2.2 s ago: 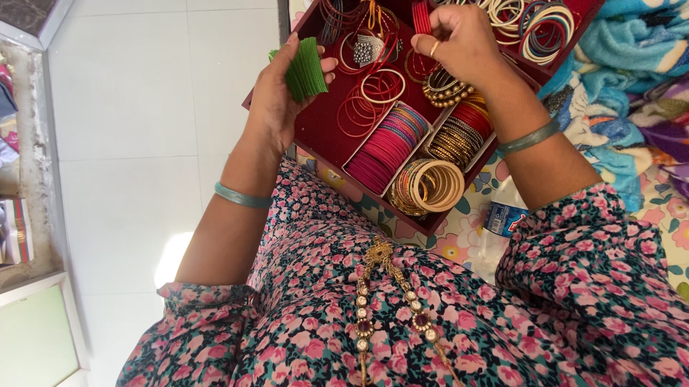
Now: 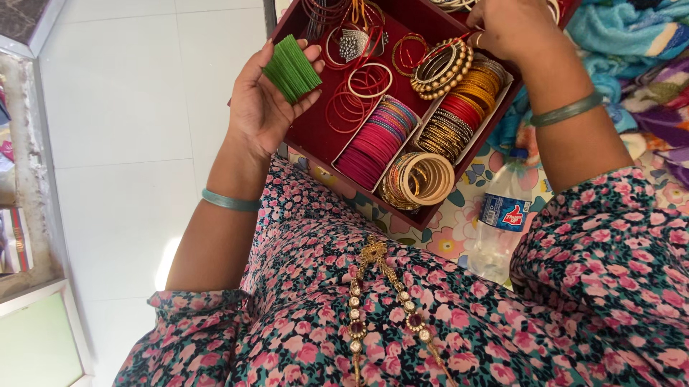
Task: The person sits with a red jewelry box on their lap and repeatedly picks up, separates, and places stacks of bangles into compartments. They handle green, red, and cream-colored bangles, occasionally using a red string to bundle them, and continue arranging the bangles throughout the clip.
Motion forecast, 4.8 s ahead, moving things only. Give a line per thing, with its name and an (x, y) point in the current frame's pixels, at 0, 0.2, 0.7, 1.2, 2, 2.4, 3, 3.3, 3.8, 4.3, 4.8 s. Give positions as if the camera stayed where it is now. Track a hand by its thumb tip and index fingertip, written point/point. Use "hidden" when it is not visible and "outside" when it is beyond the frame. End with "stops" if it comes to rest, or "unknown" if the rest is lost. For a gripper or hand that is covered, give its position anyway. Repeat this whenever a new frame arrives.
green bangle stack: (292, 68) (287, 68) (290, 68) (292, 68) (311, 66) (323, 88) (328, 105) (320, 101) (320, 88) (326, 101) (284, 94)
red and yellow string: hidden hidden hidden hidden hidden hidden (345, 95) (357, 82) (359, 69) (315, 73) (263, 72)
left hand: (267, 47)/(301, 42) (263, 46)/(298, 42) (265, 45)/(302, 41) (270, 48)/(302, 42) (312, 95)/(328, 78) (323, 127)/(338, 81) (310, 102)/(311, 99) (303, 98)/(294, 96) (281, 71)/(275, 93) (313, 81)/(292, 62) (255, 37)/(286, 53)
right hand: (472, 41)/(475, 24) (484, 28)/(484, 23) unknown

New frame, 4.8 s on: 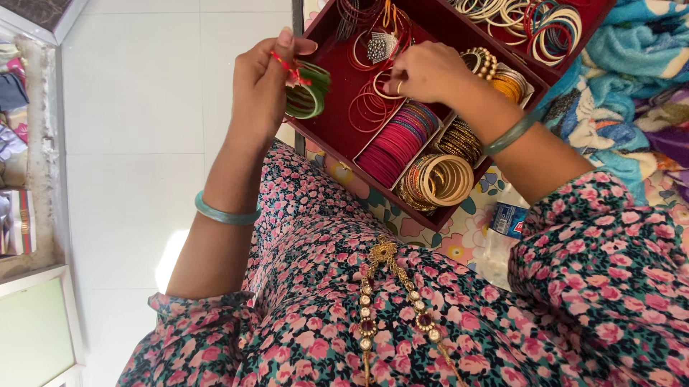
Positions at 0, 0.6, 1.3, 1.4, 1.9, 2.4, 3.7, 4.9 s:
green bangle stack: (307, 91) (308, 90) (304, 91) (304, 91) (304, 89) (299, 89) (299, 90) (345, 100)
red and yellow string: (289, 68) (290, 82) (284, 80) (284, 80) (285, 77) (277, 78) (276, 82) (321, 92)
red bangle stack: (370, 108) (364, 110) (350, 128) (350, 128) (348, 127) (347, 91) (343, 125) hidden
single cream bangle: (391, 84) (382, 83) (367, 88) (367, 88) (361, 89) (352, 76) (342, 91) hidden
left hand: (284, 33)/(312, 50) (282, 32)/(310, 50) (273, 31)/(303, 50) (272, 30)/(303, 49) (272, 28)/(303, 47) (263, 27)/(296, 46) (264, 27)/(297, 49) (328, 38)/(350, 65)
right hand: (381, 90)/(401, 84) (385, 104)/(392, 92) (368, 118)/(374, 109) (365, 120)/(374, 108) (366, 117)/(372, 108) (349, 95)/(356, 94) (348, 125)/(355, 115) outside

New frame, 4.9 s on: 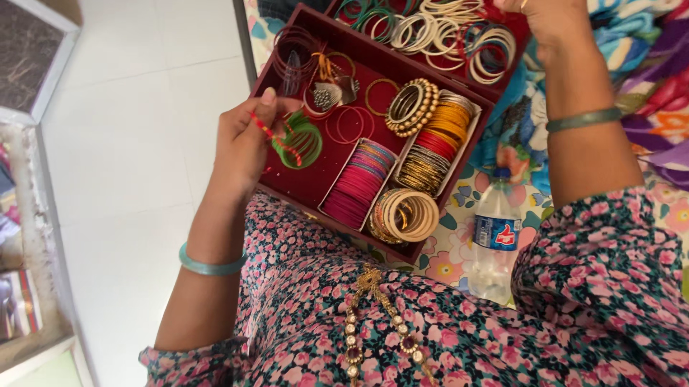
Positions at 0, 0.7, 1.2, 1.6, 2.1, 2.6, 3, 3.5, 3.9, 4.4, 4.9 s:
green bangle stack: (298, 141) (299, 152) (319, 158) (322, 168) (319, 162) (303, 154) (300, 154) (299, 152) stops
red and yellow string: (274, 138) (297, 138) (287, 118) (282, 131) (269, 140) (245, 135) (240, 137) (238, 137) stops
red bangle stack: hidden (370, 91) (334, 119) (313, 143) (301, 133) (283, 131) (277, 132) (275, 132) stops
small bunch of red bangles: (350, 124) (350, 124) (350, 124) (350, 124) (350, 124) (350, 124) (330, 126) (318, 113) (307, 101) (315, 95) (314, 93)
single cream bangle: hidden (387, 88) (350, 113) (331, 148) hidden hidden hidden hidden hidden hidden hidden
left hand: (271, 91)/(298, 109) (294, 109)/(309, 120) (304, 110)/(324, 136) (318, 119)/(324, 124) (310, 121)/(314, 126) (285, 117)/(290, 122) (275, 117)/(287, 126) (271, 116)/(284, 124) (268, 119)/(281, 128) stops
right hand: outside (416, 33)/(355, 75) (363, 66)/(320, 112) (336, 99)/(315, 142) (348, 116)/(341, 113) (458, 48)/(456, 45) (344, 148)/(361, 126) (341, 141)/(353, 125) (320, 126)/(323, 123) (326, 119)/(329, 117) (333, 115)/(337, 105)

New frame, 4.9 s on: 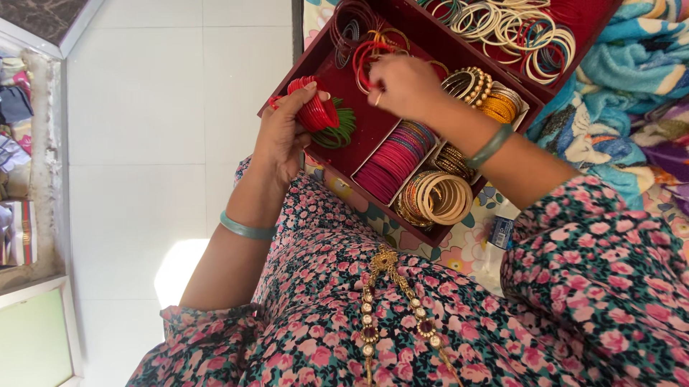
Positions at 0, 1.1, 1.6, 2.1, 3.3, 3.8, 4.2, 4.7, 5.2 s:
green bangle stack: (335, 125) (337, 127) (337, 127) (336, 128) (345, 138) (348, 121) stops
red and yellow string: (274, 102) (283, 102) (282, 101) (284, 101) (329, 155) (325, 78) (321, 76) stops
red bangle stack: (313, 104) (318, 104) (317, 104) (318, 104) (372, 103) (460, 59) (514, 31) (569, 4) hidden
small bunch of red bangles: (372, 65) (369, 69) (379, 46) (394, 27) (382, 74) hidden hidden hidden hidden
left hand: (310, 84)/(321, 95) (320, 88)/(330, 98) (320, 87)/(332, 100) (321, 87)/(334, 96) (340, 86)/(355, 105) (330, 77)/(356, 96) stops
right hand: (373, 96)/(379, 85) (371, 96)/(366, 91) (384, 76)/(375, 67) (402, 16)/(400, 13) (356, 110)/(349, 74) unknown

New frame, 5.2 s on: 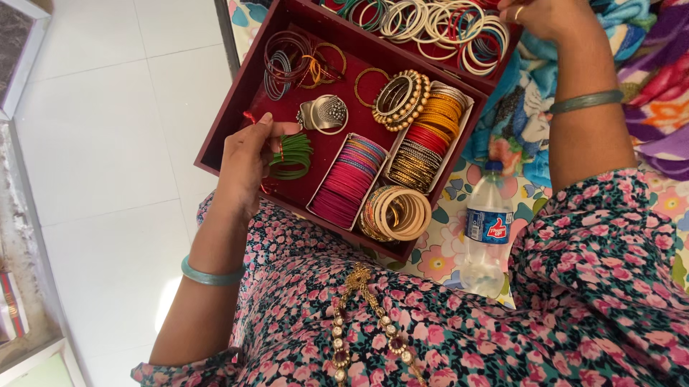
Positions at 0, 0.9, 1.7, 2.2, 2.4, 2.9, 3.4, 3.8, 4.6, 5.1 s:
green bangle stack: (290, 156) (302, 156) (315, 156) (295, 157) (284, 162) (195, 129) (214, 128) (187, 124) (162, 155) (223, 134)
red and yellow string: (251, 118) (268, 103) (267, 89) (259, 103) (261, 102) (184, 95) (165, 128) (151, 132) (116, 140) (152, 134)
cream bangle bunch: (484, 43) (502, 11) (295, 100) (292, 141) (300, 151) (217, 146) (224, 158) (191, 156) (153, 186) (194, 151)
silver cuff bracelet: (322, 113) (322, 113) (322, 113) (322, 113) (322, 113) (323, 110) (310, 98) (284, 98) (226, 147) (241, 156)
single cream bangle: (329, 115) (329, 115) (329, 115) (329, 115) (329, 115) (336, 109) (330, 95) (291, 92) (275, 145) (285, 148)
left hand: (266, 117)/(295, 130) (295, 113)/(311, 127) (314, 130)/(306, 131) (298, 136)/(277, 112) (280, 116)/(282, 125) (162, 80)/(201, 76) (142, 86)/(183, 82) (121, 83)/(166, 83) (78, 84)/(121, 117) (124, 87)/(168, 81)
right hand: (503, 17)/(506, 8) outside (305, 120)/(289, 107) (280, 107)/(285, 99) (281, 116)/(269, 90) (344, 131)/(335, 113) (337, 108)/(331, 92) (333, 116)/(328, 114) (284, 147)/(289, 148) (304, 145)/(306, 145)

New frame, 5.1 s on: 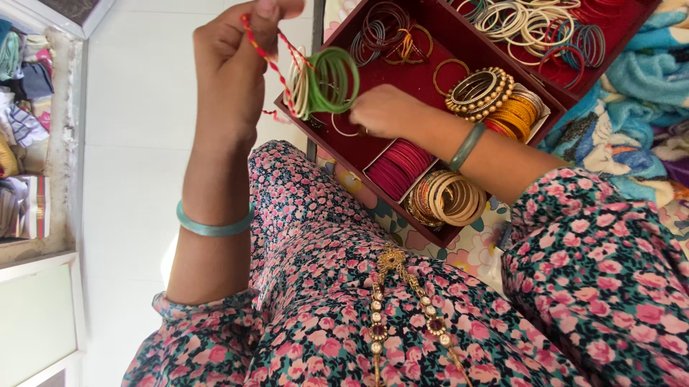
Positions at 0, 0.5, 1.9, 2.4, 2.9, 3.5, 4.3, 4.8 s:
green bangle stack: (332, 80) (362, 76) (392, 94) (429, 91) (419, 100) (420, 112) stops
red and yellow string: (269, 60) (313, 56) (424, 86) (373, 83) (435, 65) (459, 64) (455, 62) (426, 65)
cream bangle bunch: (300, 88) (333, 73) (405, 115) (449, 93) (444, 100) (435, 103) stops
single cream bangle: (348, 119) hidden (413, 10) (492, 4) (434, 37) (448, 69) (455, 53) (450, 75)
left hand: (269, 3)/(298, 12) (317, 7)/(342, 18) (383, 59)/(385, 39) (315, 62)/(299, 90) (426, 36)/(396, 48) (436, 64)/(428, 91) (435, 40)/(402, 36) (453, 64)/(436, 76)
right hand: (366, 121)/(368, 122) (372, 128)/(369, 115) (438, 20)/(432, 24) (523, 2)/(519, 7) (458, 43)/(457, 50) (470, 60)/(465, 62) (488, 39)/(472, 52) (460, 57)/(447, 67)

